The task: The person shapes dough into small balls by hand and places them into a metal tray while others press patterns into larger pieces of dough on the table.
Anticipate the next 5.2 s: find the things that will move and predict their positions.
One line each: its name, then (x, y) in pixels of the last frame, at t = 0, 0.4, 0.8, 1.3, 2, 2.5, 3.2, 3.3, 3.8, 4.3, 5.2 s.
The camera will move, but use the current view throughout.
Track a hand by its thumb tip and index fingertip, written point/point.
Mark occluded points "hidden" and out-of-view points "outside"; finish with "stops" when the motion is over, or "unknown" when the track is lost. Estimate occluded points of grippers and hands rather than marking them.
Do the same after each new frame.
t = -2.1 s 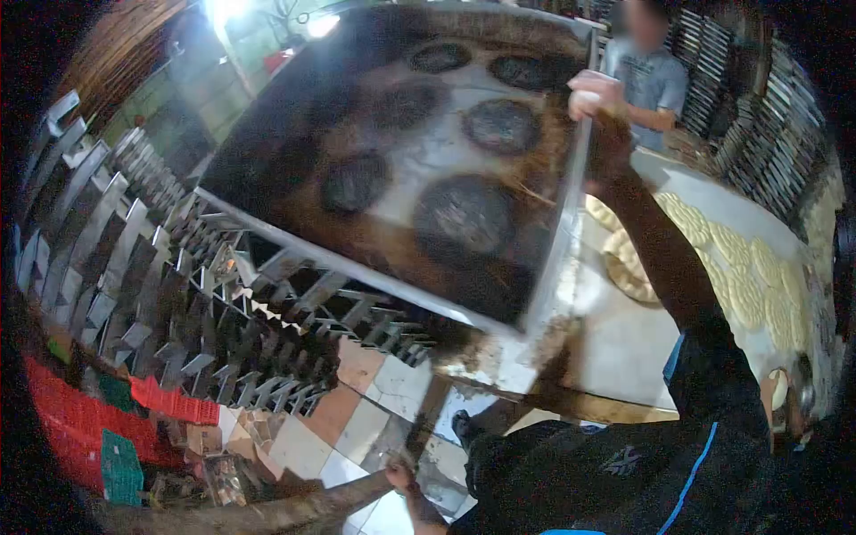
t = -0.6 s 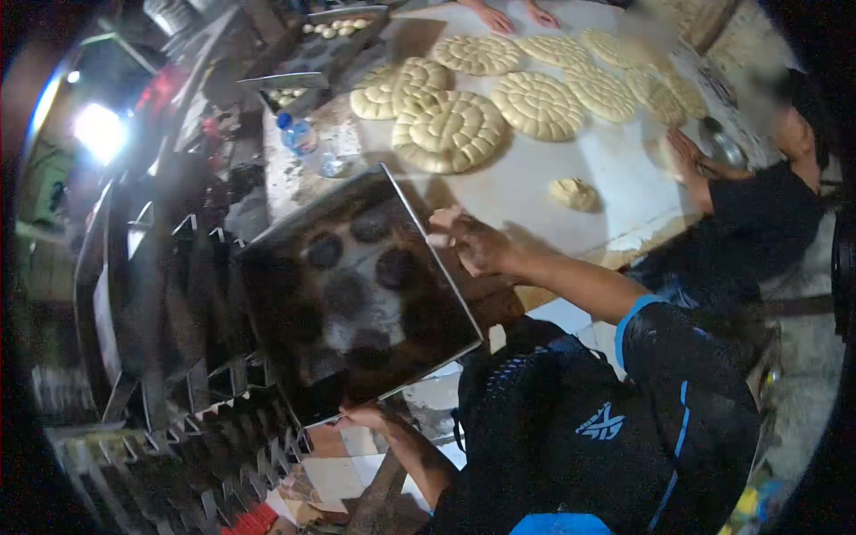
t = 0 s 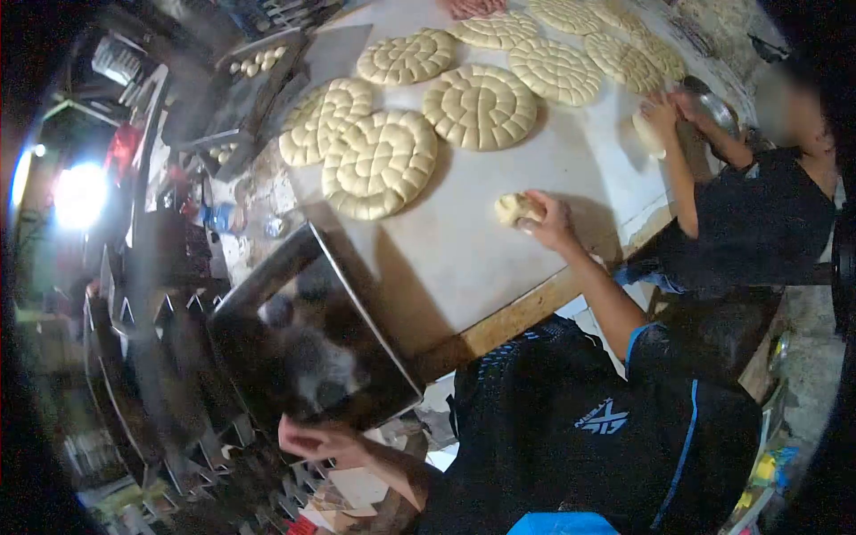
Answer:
rough lump of dough: (516, 209) (529, 207) (542, 186) (554, 176) (482, 181) stops
left hand: (286, 423)/(281, 420) (557, 231)/(530, 204) (556, 208)/(534, 172) (563, 217)/(559, 216) (526, 300)/(479, 263) (471, 425)/(446, 409) (590, 305)/(585, 295) (608, 272)/(592, 263) (470, 229)/(454, 223) (473, 230)/(467, 223) (463, 344)/(443, 303)
right hand: (517, 223)/(523, 194) (543, 214)/(525, 203) (527, 187)/(508, 175) (546, 175)/(551, 159) (520, 299)/(511, 281) (459, 423)/(448, 408) (518, 208)/(520, 191) (532, 171)/(535, 160) (541, 195)/(544, 183) (526, 197)/(526, 189) (463, 309)/(468, 315)

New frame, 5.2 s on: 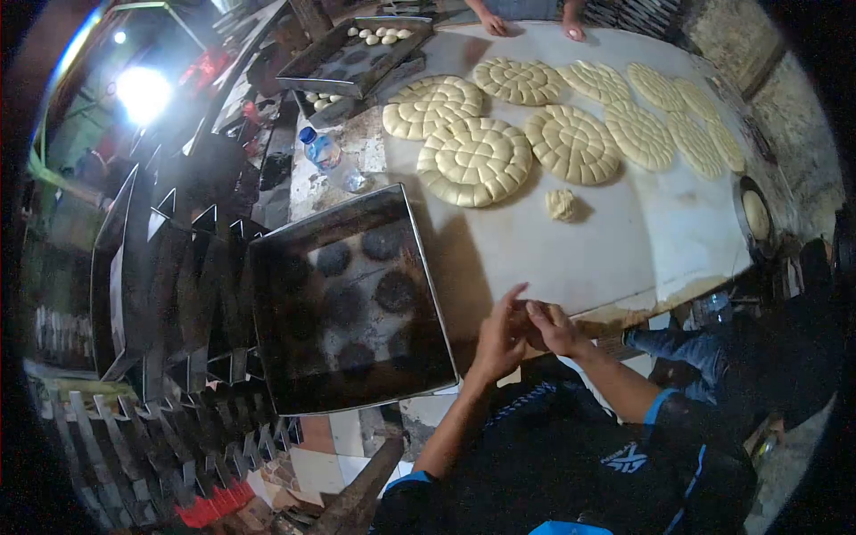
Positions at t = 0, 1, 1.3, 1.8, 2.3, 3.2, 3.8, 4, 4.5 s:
small dough ball: hidden hidden hidden hidden hidden hidden hidden (415, 294) (542, 298)
left hand: (525, 332)/(522, 286) (574, 278)/(562, 276) (578, 306)/(570, 287) (580, 354)/(580, 345) (597, 200)/(573, 166) (527, 250)/(524, 244) (502, 290)/(492, 247) (434, 299)/(406, 242) (535, 306)/(529, 306)
right hand: (525, 306)/(525, 314) (563, 265)/(547, 264) (571, 283)/(573, 282) (584, 348)/(598, 336) (619, 246)/(626, 250) (632, 209)/(633, 205) (512, 282)/(505, 283) (441, 277)/(445, 284) (528, 211)/(535, 207)

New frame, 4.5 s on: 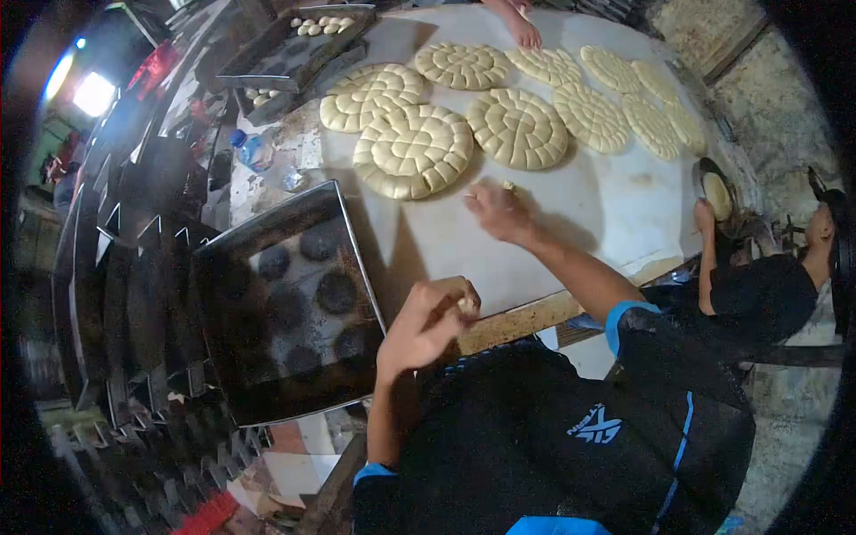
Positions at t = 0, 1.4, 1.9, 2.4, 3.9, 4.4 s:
small dough ball: (467, 306) hidden hidden hidden (343, 368) (343, 368)
small dough ball: hidden hidden hidden hidden (472, 288) (594, 209)
left hand: (467, 309)/(462, 308) (534, 352)/(528, 350) (534, 242)/(501, 211) (516, 240)/(511, 230) (455, 306)/(452, 281) (541, 196)/(540, 196)
right hand: (466, 201)/(474, 197) (545, 306)/(553, 303) (592, 234)/(592, 227) (561, 234)/(562, 225) (457, 286)/(461, 285) (585, 212)/(587, 213)

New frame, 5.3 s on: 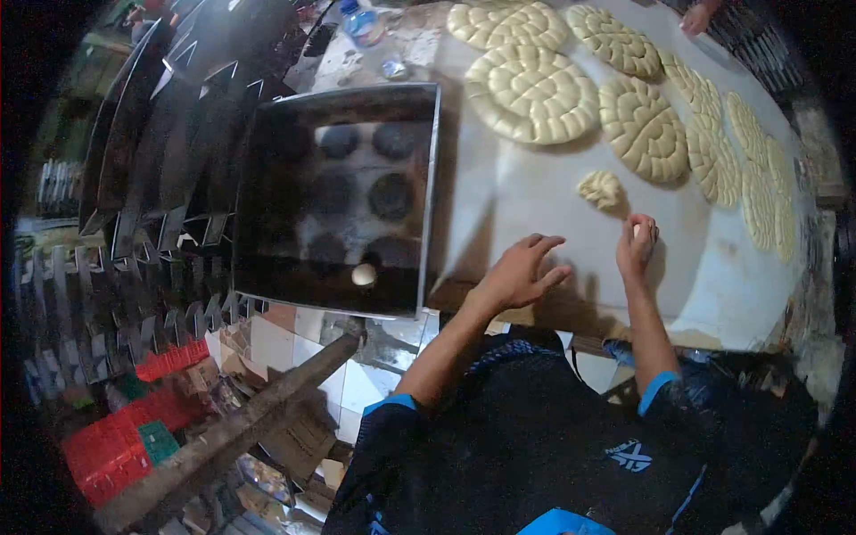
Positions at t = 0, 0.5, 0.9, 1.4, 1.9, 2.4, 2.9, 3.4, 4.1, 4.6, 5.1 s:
small dough ball: (522, 265) (394, 277) stops
small dough ball: hidden hidden hidden hidden (467, 192) (496, 265) hidden hidden hidden hidden hidden
small dough ball: hidden hidden hidden hidden hidden (577, 254) (643, 235) hidden hidden hidden hidden
left hand: (565, 272)/(561, 245) (368, 282)/(366, 262) (369, 265)/(354, 233) (520, 104)/(494, 123) (492, 189)/(456, 184) (503, 269)/(489, 262) (593, 206)/(578, 194) (575, 206)/(575, 195) (542, 258)/(544, 246) (588, 210)/(594, 189) (591, 189)/(578, 159)
right hand: (629, 223)/(632, 223) (381, 299)/(378, 282) (410, 276)/(430, 251) (664, 240)/(659, 238) (651, 235)/(652, 233) (581, 269)/(586, 257) (661, 232)/(670, 231) (646, 219)/(650, 216) (619, 203)/(625, 203) (614, 213)/(616, 214) (658, 220)/(662, 218)

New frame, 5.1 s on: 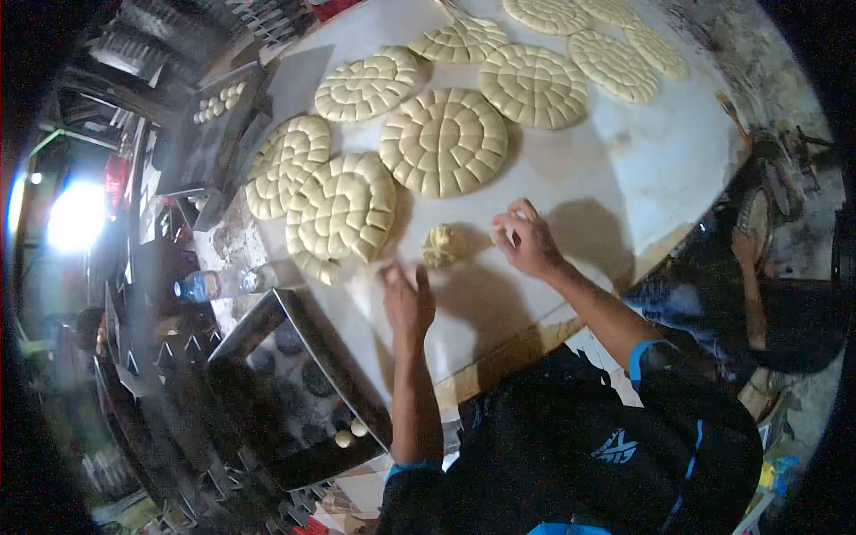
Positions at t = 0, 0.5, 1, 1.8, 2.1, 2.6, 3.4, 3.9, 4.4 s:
left hand: (422, 269)/(395, 253) (421, 297)/(411, 293) (420, 309)/(413, 297) (328, 434)/(305, 419) (343, 326)/(330, 321) (333, 280)/(315, 307) (435, 359)/(423, 349) (454, 341)/(450, 333) (416, 331)/(410, 322)
right hand: (500, 232)/(503, 225) (484, 287)/(485, 276) (468, 265)/(467, 256) (340, 417)/(330, 411) (495, 275)/(495, 272) (519, 247)/(521, 247) (550, 277)/(554, 266) (530, 277)/(529, 267) (481, 242)/(483, 234)

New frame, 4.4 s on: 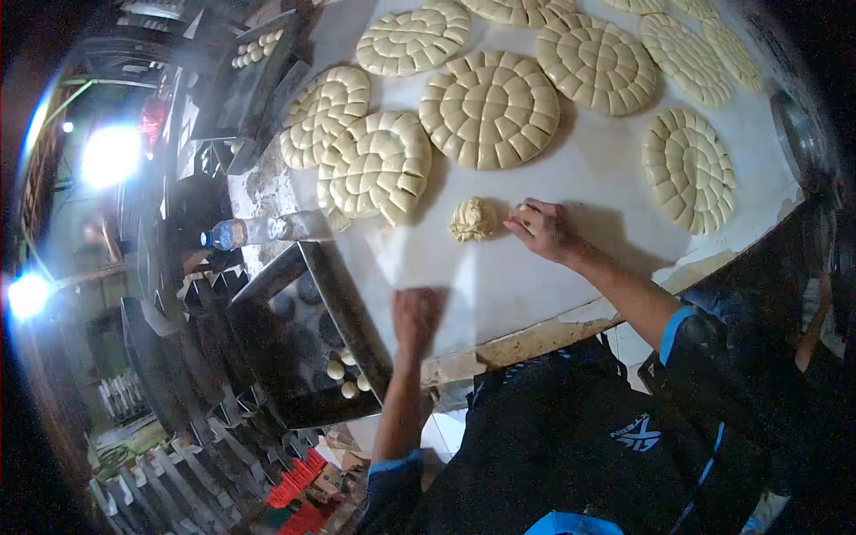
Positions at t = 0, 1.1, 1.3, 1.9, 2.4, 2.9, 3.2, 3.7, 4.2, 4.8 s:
rough lump of dough: (472, 219) (540, 240) (442, 213) stops
small dough ball: hidden hidden hidden hidden (546, 249) (338, 337) (333, 328) stops
small piece of dough: hidden hidden hidden hidden hidden hidden hidden (395, 194) (425, 319) hidden
left hand: (434, 300)/(429, 290) (466, 332)/(467, 339) (462, 259)/(430, 234) (470, 287)/(465, 278) (463, 311)/(461, 290) (321, 348)/(306, 333) (312, 364)/(289, 353) (404, 188)/(383, 203) (428, 321)/(420, 307) (434, 347)/(431, 337)
right hand: (512, 227)/(515, 219) (518, 272)/(523, 264) (545, 246)/(549, 236) (521, 287)/(522, 269) (515, 255)/(519, 252) (318, 368)/(304, 356) (362, 342)/(358, 332) (536, 259)/(540, 256) (478, 301)/(479, 281) (554, 287)/(561, 275)

